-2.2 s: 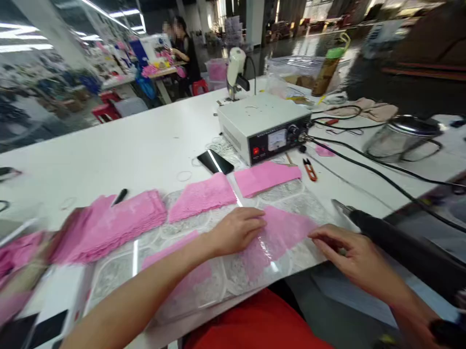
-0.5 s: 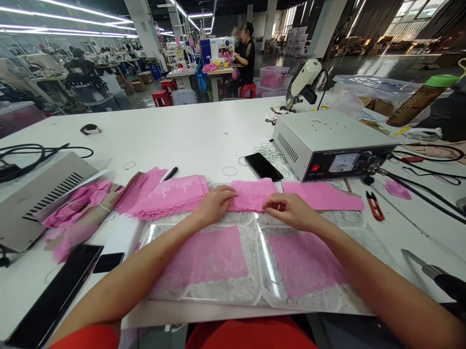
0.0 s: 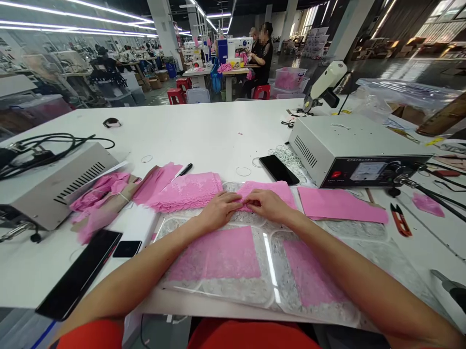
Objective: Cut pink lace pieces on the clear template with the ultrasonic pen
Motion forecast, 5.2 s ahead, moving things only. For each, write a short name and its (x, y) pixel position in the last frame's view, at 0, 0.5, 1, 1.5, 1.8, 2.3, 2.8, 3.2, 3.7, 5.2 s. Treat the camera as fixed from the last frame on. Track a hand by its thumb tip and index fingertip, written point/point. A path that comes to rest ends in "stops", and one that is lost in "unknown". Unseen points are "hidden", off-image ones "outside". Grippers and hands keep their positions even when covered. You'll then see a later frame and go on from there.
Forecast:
plain pink fabric piece: (339, 206) (339, 206) (339, 206) (339, 206) (339, 206) (339, 206) (335, 200) (335, 200) (339, 200) (331, 263)
left hand: (239, 208)/(244, 207) (237, 208)/(244, 208) (237, 209)/(244, 207) (236, 208)/(243, 207) (252, 220)/(268, 221) (281, 217)/(286, 218) (316, 208)/(314, 198) (316, 208)/(313, 199) (325, 203)/(320, 196) (308, 300)/(308, 294)
right hand: (247, 205)/(242, 205) (250, 202)/(249, 206) (249, 201)/(252, 206) (280, 240)/(279, 244) (298, 226)/(285, 227) (332, 210)/(322, 204) (336, 206)/(329, 203) (337, 207)/(328, 203) (335, 206)/(331, 197) (383, 286)/(369, 271)

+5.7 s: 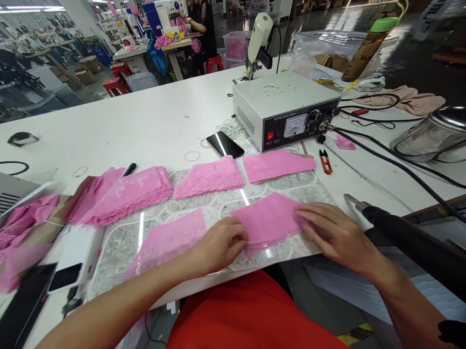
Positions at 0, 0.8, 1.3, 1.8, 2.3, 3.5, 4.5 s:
plain pink fabric piece: (267, 219) (259, 215) (183, 246) (198, 243) (192, 241) (185, 240) (185, 240)
plain pink fabric piece: hidden (248, 233) (248, 233) (248, 233) (248, 233) (253, 222) (283, 215)
left hand: (243, 241)/(244, 250) (240, 233)/(237, 238) (164, 220)/(174, 238) (165, 240)/(164, 253) (155, 249)/(162, 246) (206, 241)/(225, 237) (275, 231)/(298, 220)
right hand: (304, 225)/(291, 213) (279, 199)/(270, 197) (174, 236)/(162, 240) (217, 219)/(219, 225) (203, 216)/(203, 221) (288, 210)/(281, 208) (331, 214)/(317, 206)

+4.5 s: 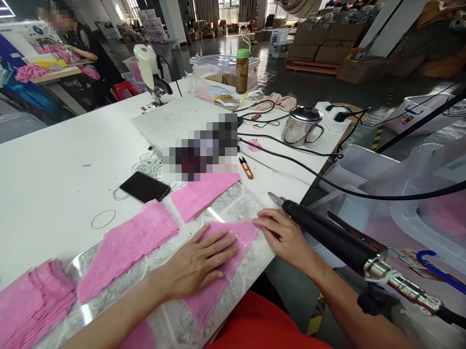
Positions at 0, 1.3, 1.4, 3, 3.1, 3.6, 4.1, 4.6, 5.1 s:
black ultrasonic cutting pen: (331, 238) (331, 238) (333, 237) (350, 235) (350, 236) (302, 280) (252, 326) outside outside
left hand: (225, 275)/(241, 249) (224, 277)/(243, 255) (225, 277)/(243, 251) (226, 278)/(244, 251) (226, 279)/(243, 252) (220, 285)/(235, 256) (206, 316)/(212, 273) stops
right hand: (264, 226)/(252, 224) (285, 236)/(280, 230) (297, 237)/(311, 215) (336, 224)/(318, 219) (335, 225)/(318, 221) unknown

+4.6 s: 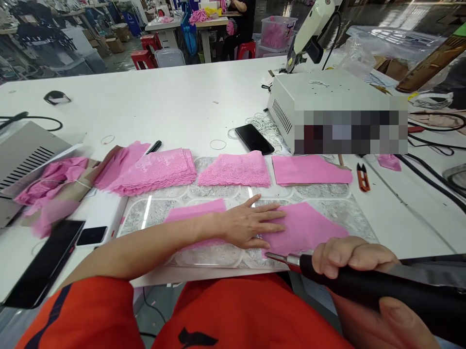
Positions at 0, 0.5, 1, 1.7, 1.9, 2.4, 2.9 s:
black ultrasonic cutting pen: (382, 289) (383, 289) (348, 265) (301, 264) (295, 262) (295, 258) (292, 252)
left hand: (270, 248)/(283, 230) (269, 248)/(283, 230) (235, 228)/(243, 220) (196, 265)/(213, 239) (196, 266)/(212, 240) (192, 268)/(209, 244) (193, 269)/(208, 244)
right hand: (394, 305)/(356, 266) (381, 298)/(353, 272) (388, 282)/(354, 252) (301, 270)/(282, 245) (294, 270)/(277, 243) (298, 273)/(277, 242) (299, 266)/(280, 238)

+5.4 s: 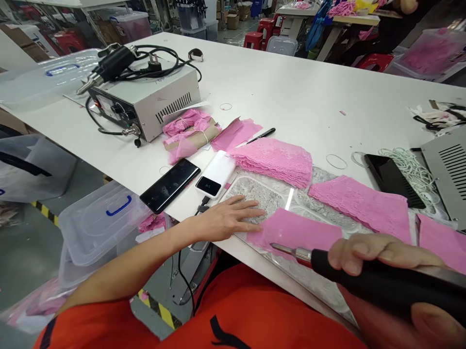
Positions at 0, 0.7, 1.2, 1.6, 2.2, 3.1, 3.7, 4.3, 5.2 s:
black ultrasonic cutting pen: (390, 285) (332, 263) (338, 264) (452, 245) (418, 227) (421, 234) (405, 231) (400, 234) (376, 243)
left hand: (239, 222)/(260, 229) (242, 226)/(258, 233) (241, 225)/(258, 233) (260, 230)/(275, 228) (266, 233)/(278, 228) (250, 245)/(267, 240) (245, 248)/(262, 243) (240, 252)/(257, 244) (237, 257)/(252, 248)
right hand: (421, 297)/(389, 264) (337, 276)/(312, 241) (327, 273)/(314, 249) (411, 227)/(400, 208) (376, 212)/(371, 196) (379, 218)/(371, 205) (365, 217)/(358, 207) (362, 222)/(352, 210) (340, 230)/(333, 220)

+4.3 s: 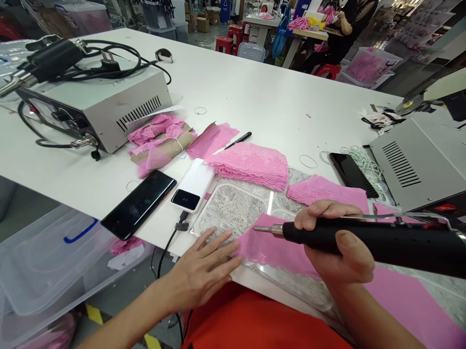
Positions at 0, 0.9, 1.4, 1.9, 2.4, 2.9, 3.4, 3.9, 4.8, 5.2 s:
black ultrasonic cutting pen: (371, 242) (354, 257) (344, 263) (439, 255) (443, 244) (428, 240) outside outside outside outside
left hand: (225, 271)/(242, 260) (223, 278)/(238, 265) (223, 279)/(237, 266) (224, 267)/(243, 260) (251, 242)/(266, 235) (250, 243)/(265, 235) (247, 240)/(265, 234) stops
right hand: (338, 232)/(328, 219) (320, 245)/(312, 234) (311, 251)/(301, 237) (393, 237)/(376, 221) (393, 223)/(392, 215) (377, 220)/(374, 214) (426, 227)/(419, 219) (414, 228)/(407, 222) (445, 235)/(440, 230) (448, 233)/(443, 230)

